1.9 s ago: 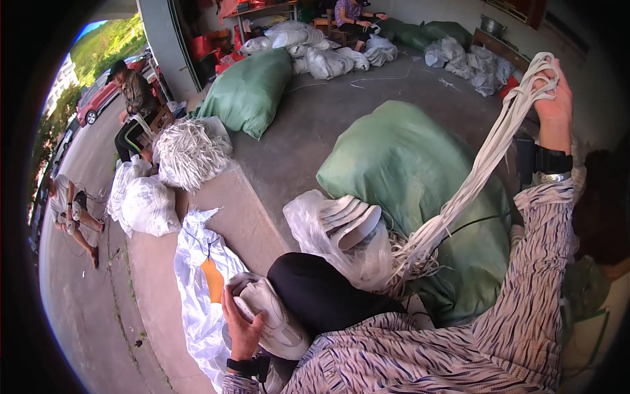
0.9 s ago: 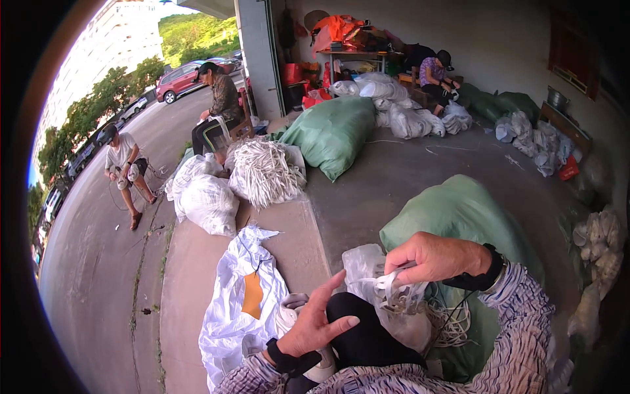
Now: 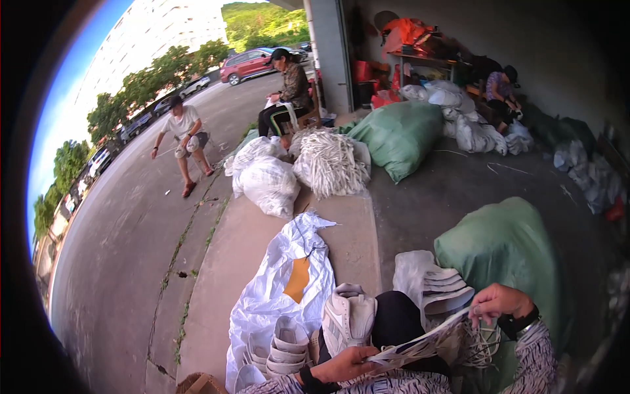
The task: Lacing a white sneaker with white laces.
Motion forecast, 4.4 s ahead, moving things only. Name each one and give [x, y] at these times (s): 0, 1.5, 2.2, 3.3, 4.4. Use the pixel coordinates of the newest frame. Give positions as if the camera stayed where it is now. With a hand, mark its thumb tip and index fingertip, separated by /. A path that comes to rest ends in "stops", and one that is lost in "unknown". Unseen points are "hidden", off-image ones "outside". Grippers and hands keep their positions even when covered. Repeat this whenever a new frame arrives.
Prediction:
single white shoelace: hidden [410, 331] [436, 333] [386, 349] [425, 293]
left hand: [377, 366]/[384, 362] [387, 345]/[395, 343] [280, 354]/[280, 361] [381, 353]/[382, 350] [361, 342]/[338, 301]
right hand: [474, 311]/[470, 318] [436, 321]/[433, 331] [566, 250]/[562, 250] [393, 351]/[384, 342] [423, 287]/[423, 287]

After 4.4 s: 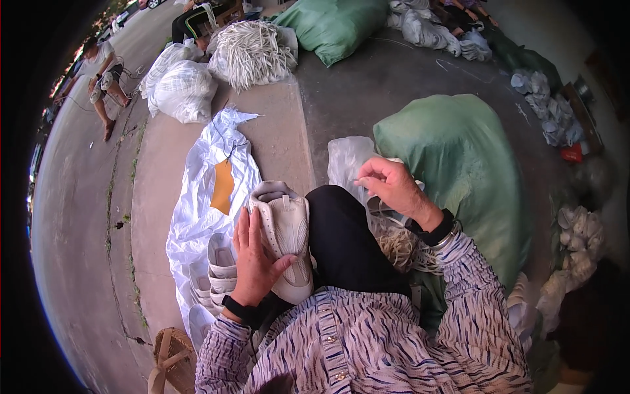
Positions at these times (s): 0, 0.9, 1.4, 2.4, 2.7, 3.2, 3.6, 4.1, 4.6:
white sneaker: [285, 239] [286, 244] [282, 249] [286, 253] [282, 258] [285, 252] [280, 253] [284, 250] [287, 249]
single white shoelace: [368, 189] [286, 203] [286, 200] hidden hidden hidden hidden hidden hidden
left hand: [296, 258]/[256, 210] [289, 240]/[274, 196] [288, 241]/[271, 196] [284, 229]/[275, 208] [281, 231]/[279, 216] [287, 233]/[290, 220] [289, 242]/[289, 226] [292, 241]/[296, 221] [288, 247]/[294, 219]
right hand: [365, 181]/[364, 181] [297, 207]/[296, 204] [296, 208]/[295, 205] [287, 206]/[289, 201] [280, 205]/[281, 201] [283, 195]/[285, 193] [278, 208]/[275, 200] [280, 207]/[281, 204] [285, 208]/[285, 204]

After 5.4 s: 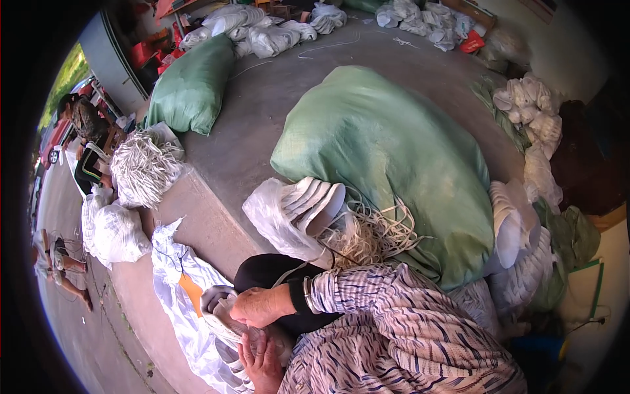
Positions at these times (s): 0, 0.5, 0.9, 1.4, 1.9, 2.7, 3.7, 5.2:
single white shoelace: [289, 273] [290, 275] [269, 325] [265, 327] [265, 326] [264, 326] [265, 329] [257, 333]
left hand: [270, 354]/[271, 342] [240, 348]/[236, 349] [250, 331]/[243, 337] [259, 332]/[244, 336] [257, 331]/[243, 336] [255, 329]/[241, 332] [255, 334]/[242, 337] [254, 341]/[252, 337]
right hand: [253, 321]/[250, 320] [256, 321]/[260, 320] [270, 320]/[272, 319] [268, 319]/[267, 315] [266, 319]/[267, 317] [267, 320]/[269, 319] [269, 322]/[270, 320] [262, 330]/[259, 326]

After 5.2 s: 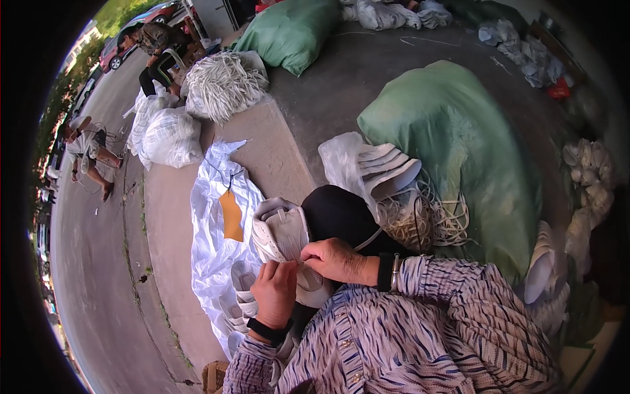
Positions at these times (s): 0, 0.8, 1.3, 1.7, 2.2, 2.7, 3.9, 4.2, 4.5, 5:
single white shoelace: [299, 263] [332, 241] [312, 258] [310, 260] [315, 256] [371, 232] [336, 265] [343, 265] [341, 266] [335, 261]
left hand: [292, 269]/[293, 264] [124, 320]/[129, 321] outside unknown
right hand: [306, 261]/[303, 257] [485, 152]/[475, 146] [541, 168]/[534, 161] [548, 169]/[546, 163] [376, 187]/[376, 193] [326, 249]/[327, 250] [320, 254]/[324, 262] [324, 252]/[330, 259] [321, 253]/[327, 248] [325, 257]/[319, 248]

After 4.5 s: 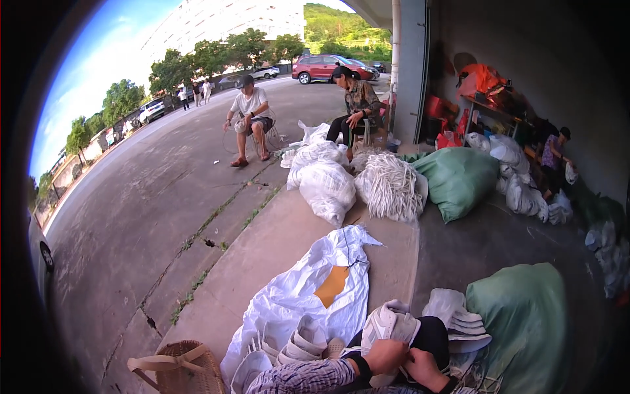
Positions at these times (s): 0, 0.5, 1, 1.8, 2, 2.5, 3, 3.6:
single white shoelace: [406, 372] [404, 367] [404, 369] [402, 368] [400, 369] [412, 370] [426, 348] [414, 353]
left hand: [400, 358]/[398, 355] [402, 345]/[403, 342] [397, 351]/[389, 349] [403, 351]/[392, 353] [399, 352]/[389, 355] [410, 334]/[405, 336] [377, 340]/[375, 338] [377, 357]/[373, 358]
right hand: [401, 355]/[406, 355] [403, 359]/[402, 352] [401, 359]/[402, 353] [401, 357]/[404, 353] [401, 357]/[404, 353] [402, 347]/[400, 353] [515, 311]/[509, 312] [437, 322]/[431, 326]

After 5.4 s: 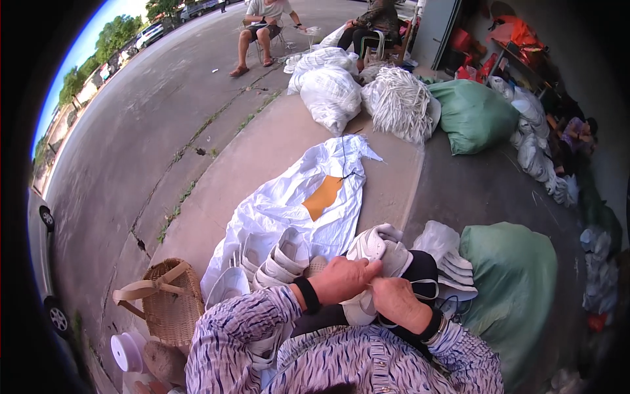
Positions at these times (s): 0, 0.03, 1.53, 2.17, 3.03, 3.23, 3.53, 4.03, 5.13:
white sneaker: [374, 268] [374, 269] [390, 273] stops
single white shoelace: [394, 305] [395, 305] [395, 283] [402, 256] [507, 258] [502, 262] [416, 285] [390, 281] [404, 257]
left hand: [367, 279]/[369, 268] [368, 281]/[371, 269] [410, 222]/[413, 221] [394, 276]/[390, 226] [445, 264]/[449, 270] [407, 274]/[407, 282] [410, 277]/[406, 278] [358, 296]/[352, 291] [362, 319]/[355, 265]
right hand: [373, 288]/[372, 285] [373, 289]/[372, 286] [430, 214]/[424, 216] [429, 209]/[414, 211] unknown

